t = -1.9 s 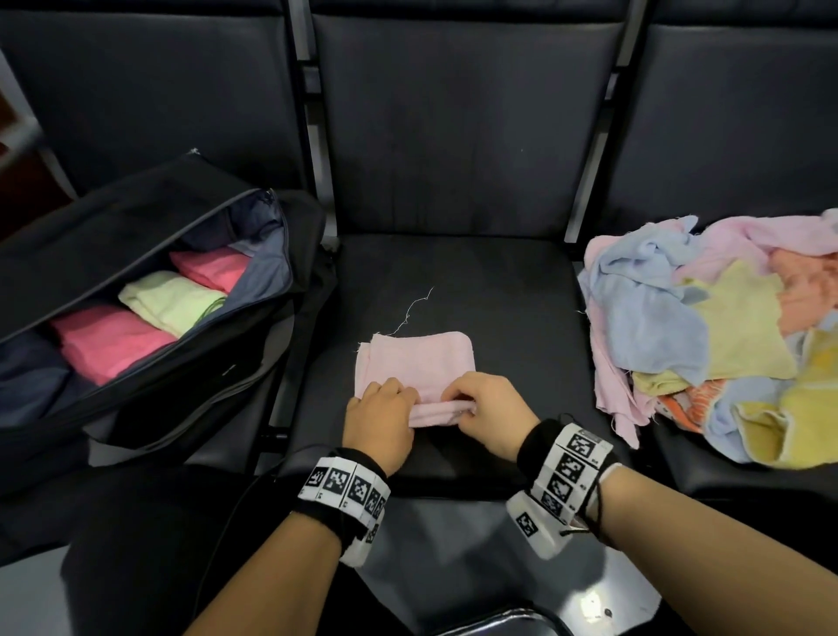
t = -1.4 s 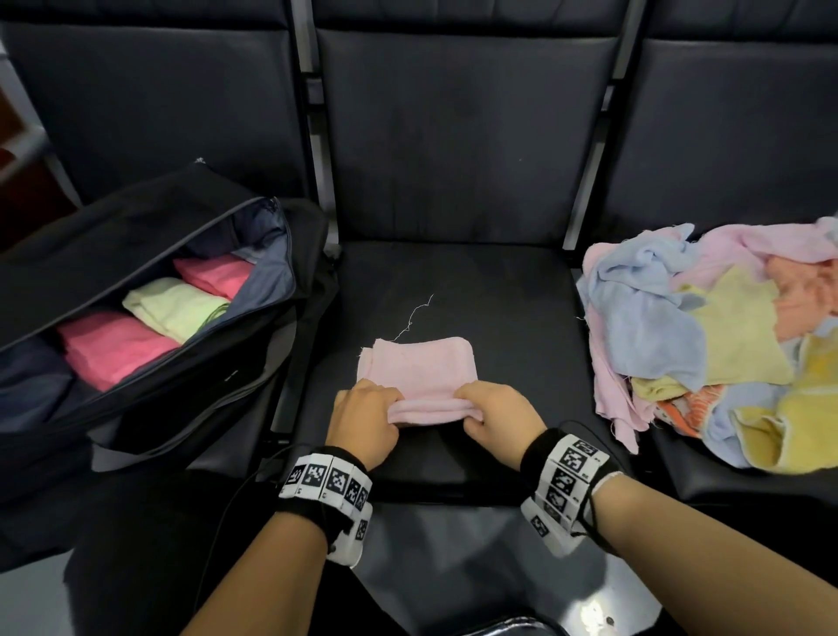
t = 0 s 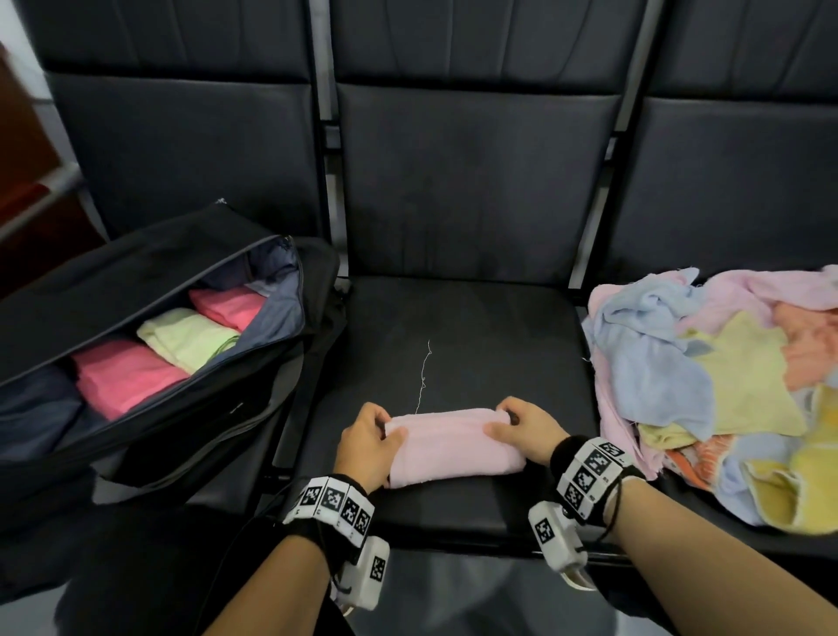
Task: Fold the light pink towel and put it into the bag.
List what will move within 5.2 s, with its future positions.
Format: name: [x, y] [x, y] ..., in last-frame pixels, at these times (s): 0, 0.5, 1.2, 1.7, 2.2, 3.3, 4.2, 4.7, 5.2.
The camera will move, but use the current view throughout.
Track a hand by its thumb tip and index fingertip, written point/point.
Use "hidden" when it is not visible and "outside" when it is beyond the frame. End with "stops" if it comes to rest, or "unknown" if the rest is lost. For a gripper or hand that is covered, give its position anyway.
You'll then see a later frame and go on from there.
light pink towel: [453, 445] [460, 417] [366, 383] [130, 336] [2, 418] [22, 417] [59, 416] stops
black duffel bag: [164, 365] [164, 365] [164, 365] [164, 365] [226, 356] [195, 360] [212, 371] [157, 345] [157, 345]
left hand: [398, 430]/[389, 428] [458, 450]/[440, 373] [368, 356]/[362, 329] [64, 354]/[51, 346] outside outside outside [375, 312]/[377, 299] [641, 369]/[646, 358]
right hand: [486, 429]/[499, 424] [463, 411]/[473, 390] [369, 391]/[365, 342] [135, 328]/[134, 304] [38, 417]/[24, 401] [14, 414]/[41, 398] [63, 393]/[40, 369] [474, 337]/[465, 302] [730, 387]/[706, 366]

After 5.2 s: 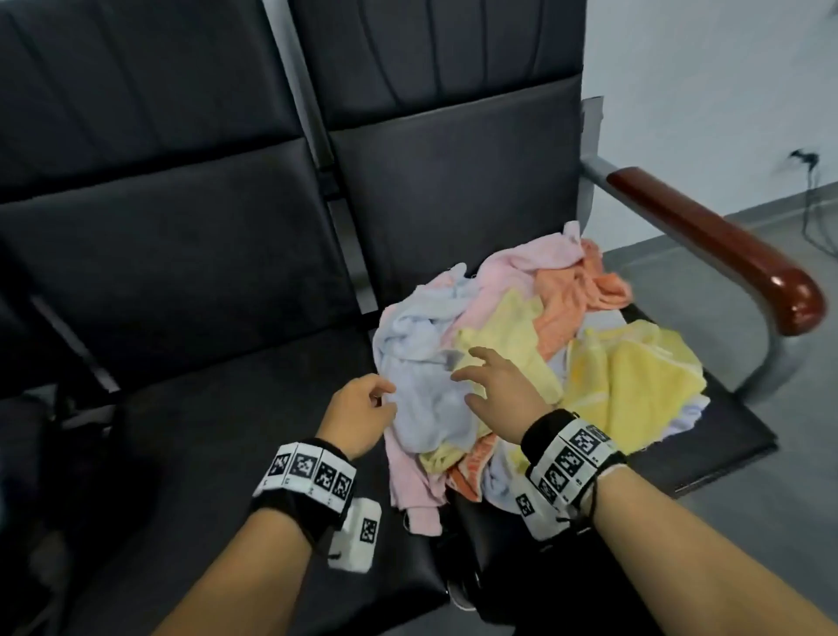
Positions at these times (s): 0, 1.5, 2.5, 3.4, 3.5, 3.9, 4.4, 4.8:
light pink towel: [411, 479] [451, 342] [287, 356] [172, 624] [155, 631] outside outside outside
light blue towel: [426, 361] [519, 370] [507, 344] stops
left hand: [391, 407]/[396, 393] [507, 422]/[509, 381] [233, 279]/[253, 255] [122, 616]/[136, 608] [97, 619]/[118, 609] outside outside [53, 617]/[106, 578]
right hand: [470, 394]/[451, 377] [543, 386]/[537, 368] [400, 338]/[385, 357] [111, 600]/[126, 613] [141, 575]/[145, 594] [198, 502]/[184, 520] [307, 479]/[287, 481] [144, 581]/[141, 595]

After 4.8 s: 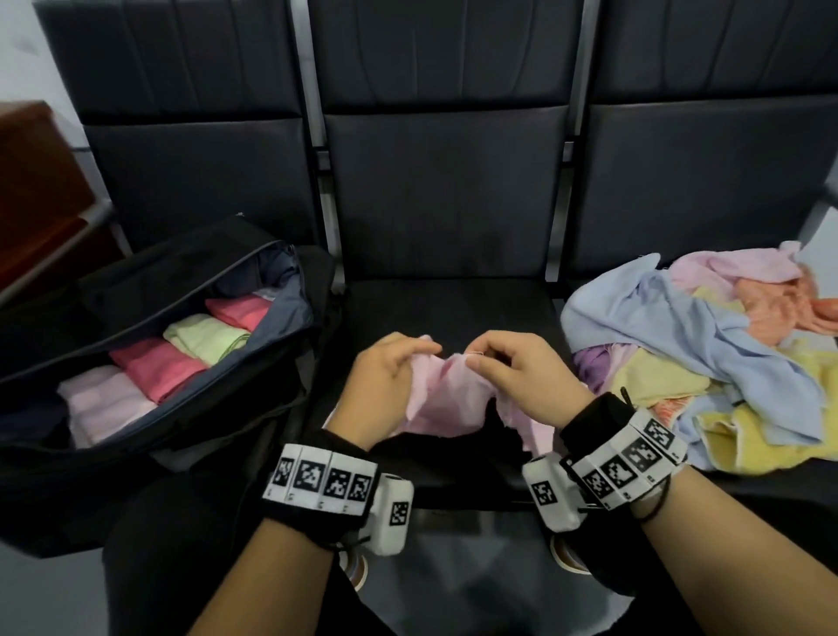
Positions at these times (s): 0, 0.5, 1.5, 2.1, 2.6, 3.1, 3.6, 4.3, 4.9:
light pink towel: [448, 396] [468, 412] [444, 386] [472, 362] [455, 419] [453, 423] [448, 400] [403, 382] [427, 331]
left hand: [403, 362]/[435, 351] [432, 345]/[437, 354] [406, 321]/[413, 323] [454, 300]/[478, 291] [460, 368]/[462, 357] [453, 376]/[467, 365] [419, 348]/[439, 336] [299, 294]/[320, 287] [250, 266]/[265, 255]
right hand: [468, 358]/[465, 366] [517, 400]/[505, 400] [529, 429]/[526, 428] [525, 342]/[496, 330] [467, 377]/[468, 378] [454, 370]/[468, 376] [473, 409]/[503, 410] [519, 394]/[518, 391] [564, 252]/[560, 253]

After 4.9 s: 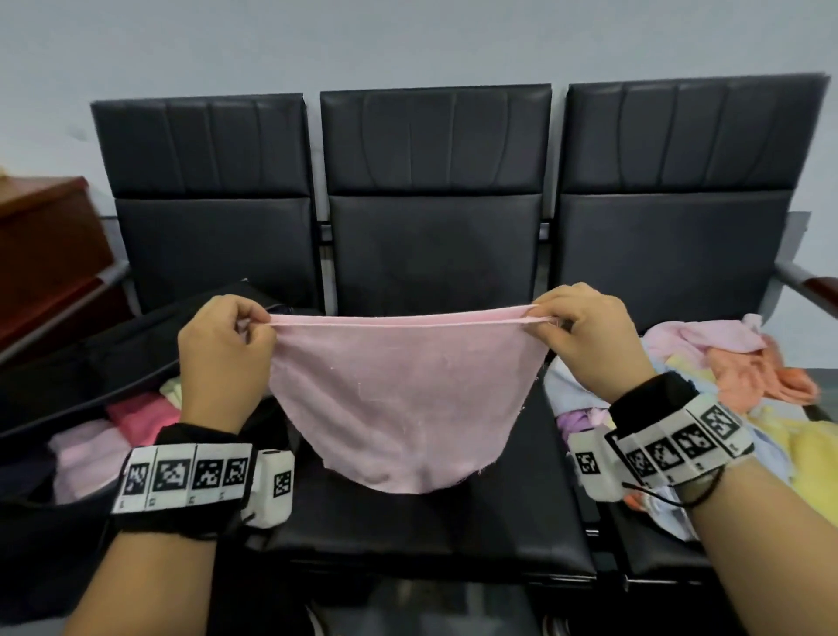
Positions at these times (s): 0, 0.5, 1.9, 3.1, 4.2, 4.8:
light pink towel: [406, 393] [406, 405] [424, 482] [427, 466] [407, 473] [404, 474]
left hand: [251, 331]/[265, 322] [203, 314]/[218, 304] [303, 483]/[320, 480] [332, 465]/[342, 456] [370, 462]/[376, 460] [362, 489]/[373, 459]
right hand: [528, 325]/[525, 326] [572, 288]/[577, 274] [530, 454]/[531, 454] [504, 453]/[511, 450] [386, 456]/[392, 441] [418, 488]/[410, 480]

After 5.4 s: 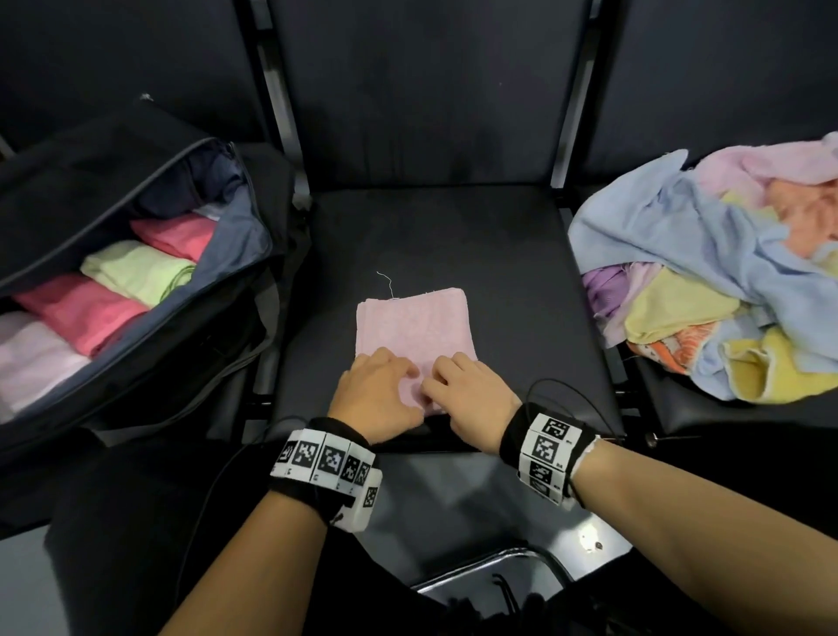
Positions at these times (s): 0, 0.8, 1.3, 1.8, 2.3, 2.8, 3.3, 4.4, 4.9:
light pink towel: [415, 338] [416, 339] [442, 358] [437, 361] [438, 363] [396, 331] [193, 289] [44, 374] outside
black duffel bag: [136, 286] [136, 286] [136, 286] [136, 286] [136, 286] [136, 286] [136, 286] [123, 307] [30, 302]
left hand: [422, 407]/[418, 375] [383, 385]/[399, 379] [391, 361]/[388, 361] [387, 347]/[382, 352] [396, 355]/[386, 315] [409, 333]/[399, 314] [173, 271]/[173, 249] outside outside
right hand: [456, 408]/[434, 398] [466, 380]/[449, 369] [482, 339]/[482, 327] [471, 337]/[475, 322] [466, 341]/[477, 330] [400, 295]/[408, 235] [179, 279]/[182, 248] [5, 368]/[19, 352] outside

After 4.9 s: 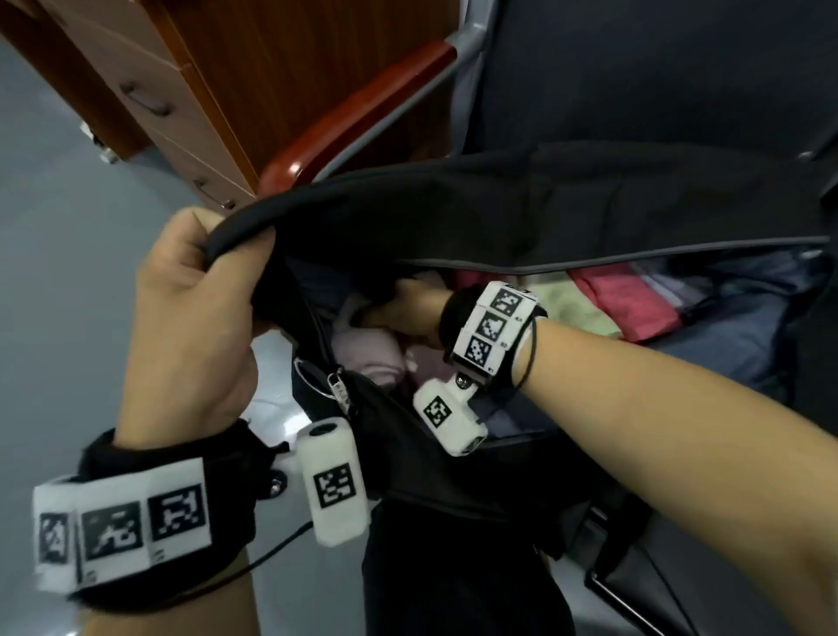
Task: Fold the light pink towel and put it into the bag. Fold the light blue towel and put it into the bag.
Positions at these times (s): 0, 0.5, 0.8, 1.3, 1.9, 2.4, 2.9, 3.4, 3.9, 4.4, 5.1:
black duffel bag: [524, 328] [526, 329] [530, 337] [416, 229] stops
left hand: [267, 224]/[255, 245] [292, 243]/[280, 266] [365, 281]/[329, 241] outside outside outside unknown
right hand: [355, 322]/[372, 322] [386, 351]/[397, 352] [512, 342]/[498, 324] outside outside outside unknown

